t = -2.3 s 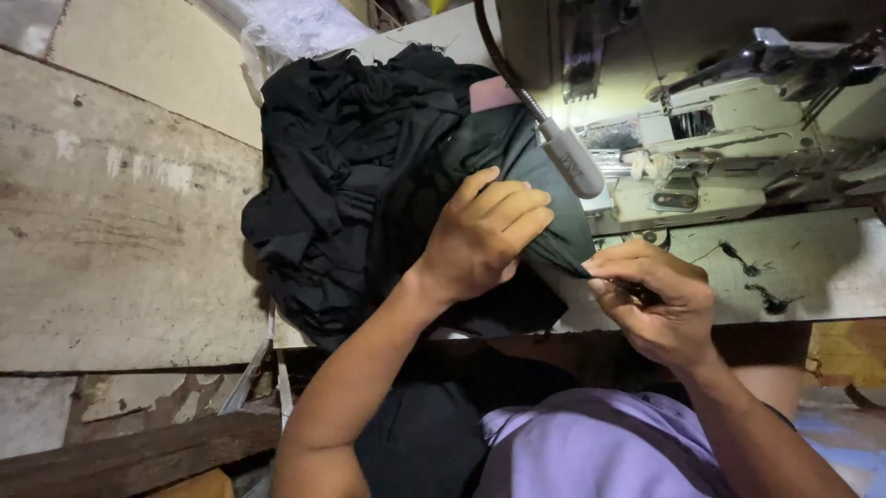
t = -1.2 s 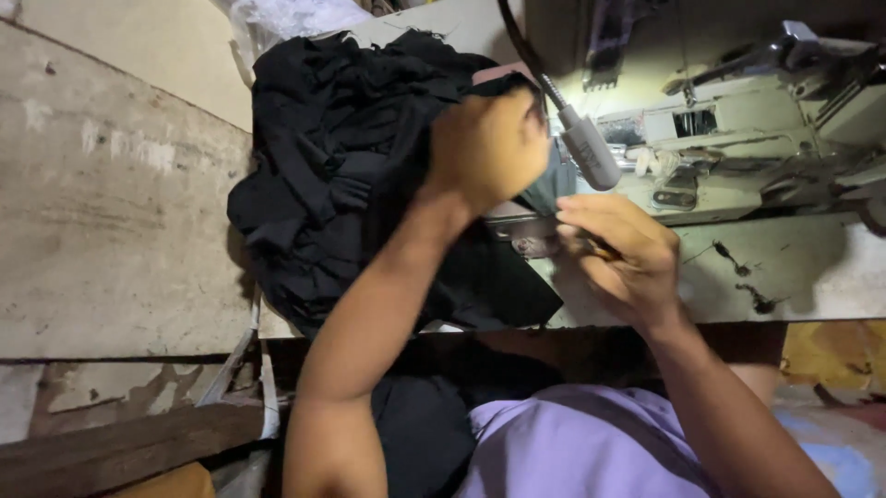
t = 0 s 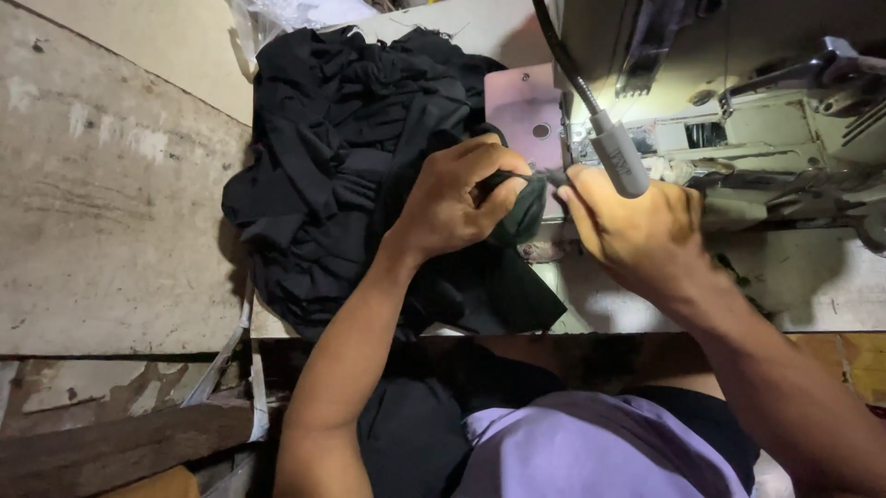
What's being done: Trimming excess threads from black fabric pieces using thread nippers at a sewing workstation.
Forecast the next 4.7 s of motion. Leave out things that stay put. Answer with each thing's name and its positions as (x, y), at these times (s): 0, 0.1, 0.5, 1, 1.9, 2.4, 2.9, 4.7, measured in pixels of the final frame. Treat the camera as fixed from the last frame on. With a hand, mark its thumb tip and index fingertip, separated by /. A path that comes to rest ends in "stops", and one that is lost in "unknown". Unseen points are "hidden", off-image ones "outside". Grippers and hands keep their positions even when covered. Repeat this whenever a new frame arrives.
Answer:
black fabric piece: (498, 208) (497, 216) (501, 228) (514, 223) (494, 236) (517, 221) (530, 219) (401, 410)
orange-handled thread nippers: (570, 188) (576, 192) (668, 266) hidden hidden hidden hidden (661, 277)
left hand: (521, 178)/(524, 179) (518, 181)/(518, 182) (533, 191)/(540, 195) (480, 263)/(484, 255) (435, 156)/(452, 144) (491, 80)/(488, 102) (491, 75)/(480, 112) (149, 311)/(157, 303)
right hand: (565, 194)/(580, 189) (576, 192)/(583, 194) (641, 251)/(653, 252) (631, 237)/(635, 213) (628, 275)/(629, 275) (651, 241)/(657, 237) (665, 258)/(674, 242) (609, 403)/(596, 388)

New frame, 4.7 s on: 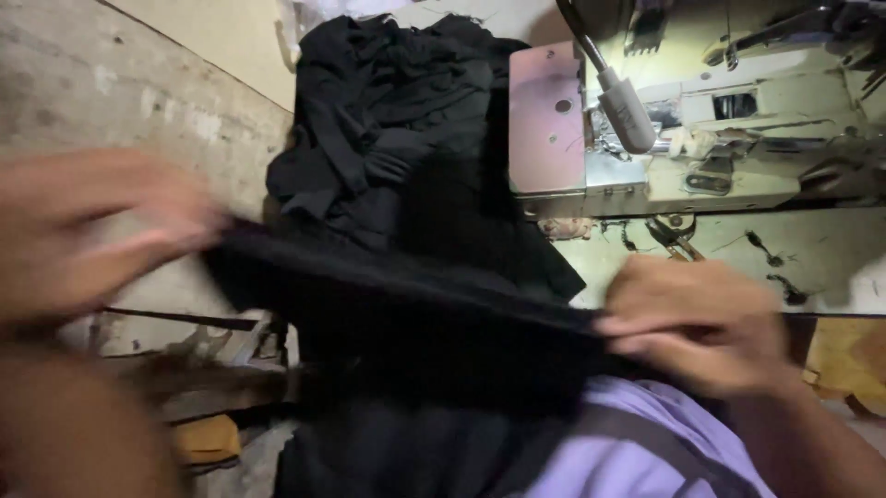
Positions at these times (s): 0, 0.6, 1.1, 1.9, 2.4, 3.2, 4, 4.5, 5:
black fabric piece: (415, 339) (521, 254) (537, 253) (539, 252) (526, 265) (548, 281) (566, 279) (571, 252) (564, 225)
left hand: (205, 242)/(210, 237) (448, 74)/(450, 58) (472, 85)/(472, 61) (483, 89)/(496, 65) (525, 105)/(521, 100) (505, 154)/(499, 161) (456, 183)/(447, 176) (403, 164)/(406, 172) (419, 83)/(411, 98)
right hand: (613, 346)/(601, 330) (689, 203)/(676, 199) (661, 216)/(666, 205) (686, 227)/(690, 217) (660, 293)/(662, 283) (721, 280)/(735, 264) (709, 226)/(715, 216) unknown

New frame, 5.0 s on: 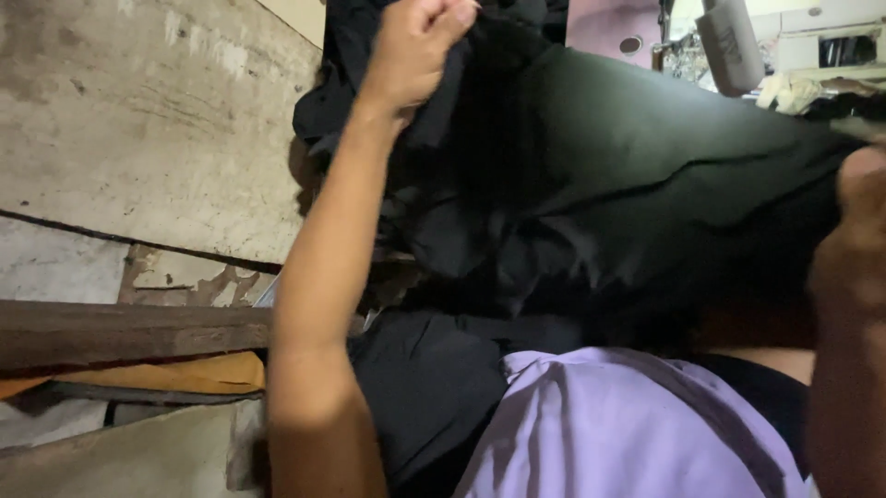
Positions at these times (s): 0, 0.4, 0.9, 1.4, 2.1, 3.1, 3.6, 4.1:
black fabric piece: (609, 187) (273, 351) (438, 371) stops
black fabric piece: hidden (482, 184) (482, 184) (455, 157) (471, 173) (482, 138) (511, 144) (513, 179)
left hand: (467, 7)/(456, 26) (99, 337)/(104, 312) (213, 374)/(222, 373) (340, 29)/(353, 10) (442, 75)/(480, 34) unknown

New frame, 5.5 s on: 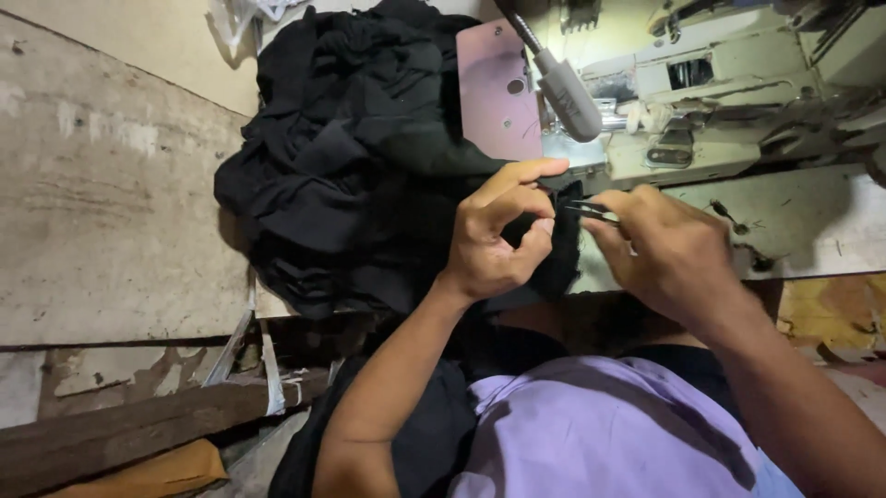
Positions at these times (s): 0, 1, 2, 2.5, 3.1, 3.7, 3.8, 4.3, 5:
black fabric piece: (429, 228) (451, 231) (458, 234) (456, 234) (457, 249) (451, 224) (451, 224) (459, 234) (278, 123)
orange-handled thread nippers: (602, 213) (607, 211) (607, 184) (605, 182) (635, 224) (640, 224) (642, 225) (673, 240) (696, 239)
left hand: (546, 220)/(546, 222) (546, 174)/(546, 173) (554, 169)/(561, 173) (552, 172)/(555, 177) (562, 177)/(564, 180) (371, 113)/(371, 122) (362, 103)/(366, 112) (455, 153)/(453, 137) (187, 165)/(239, 177)
right hand: (592, 222)/(600, 204) (565, 205)/(574, 176) (578, 179)/(586, 181) (575, 182)/(582, 179) (616, 227)/(624, 207) (610, 224)/(616, 202) (614, 224)/(620, 201) (646, 218)/(656, 223) (364, 160)/(365, 148)

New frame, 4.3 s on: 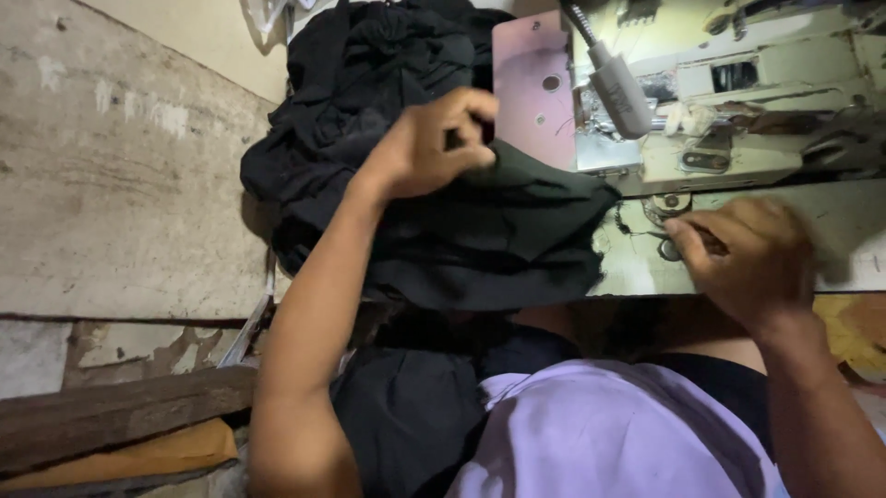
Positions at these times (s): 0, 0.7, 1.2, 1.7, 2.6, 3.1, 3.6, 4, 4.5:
black fabric piece: (485, 228) (316, 109) (411, 180) (431, 167) (465, 212) (464, 219) (477, 222) (475, 224) (487, 205)
orange-handled thread nippers: (710, 242) (740, 238) stops
left hand: (485, 147)/(484, 131) (241, 143)/(285, 158) (495, 120)/(505, 123) (576, 205)/(571, 187) (517, 152)/(521, 144) (518, 169)/(542, 167) (543, 152)/(543, 149) (523, 168)/(525, 158) (539, 96)/(541, 104)
right hand: (674, 222)/(684, 226) (393, 151)/(395, 139) (532, 194)/(526, 187) (590, 200)/(585, 211) (620, 178)/(609, 192) (592, 197)/(600, 172) (584, 185)/(585, 165) (561, 181)/(560, 175) (580, 181)/(554, 169)

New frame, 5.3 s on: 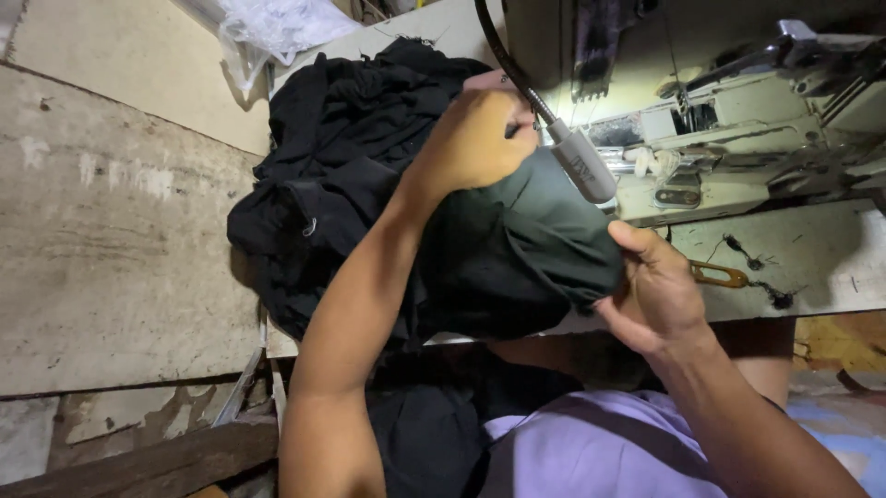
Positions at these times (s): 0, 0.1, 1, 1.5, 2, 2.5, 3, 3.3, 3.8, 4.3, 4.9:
black fabric piece: (485, 242) (487, 240) (456, 266) (455, 280) (459, 288) (458, 286) (457, 287) (465, 294) (468, 283) stops
left hand: (523, 127)/(504, 136) (523, 133)/(502, 138) (469, 176)/(474, 171) (487, 213)/(498, 212) (524, 232)/(514, 248) (524, 221)/(509, 241) (517, 210)/(507, 237) (522, 219)/(518, 226) (519, 209)/(512, 222) (499, 185)/(523, 194) (519, 204)/(514, 202)
right hand: (611, 228)/(574, 224) (607, 227)/(568, 223) (556, 223)/(519, 226) (570, 222)/(552, 236) (559, 237)/(554, 230) (565, 227)/(558, 225) (561, 221)/(552, 224) (559, 218)/(554, 222) (578, 204)/(580, 224) (573, 220)/(573, 208) (571, 215)/(568, 198)

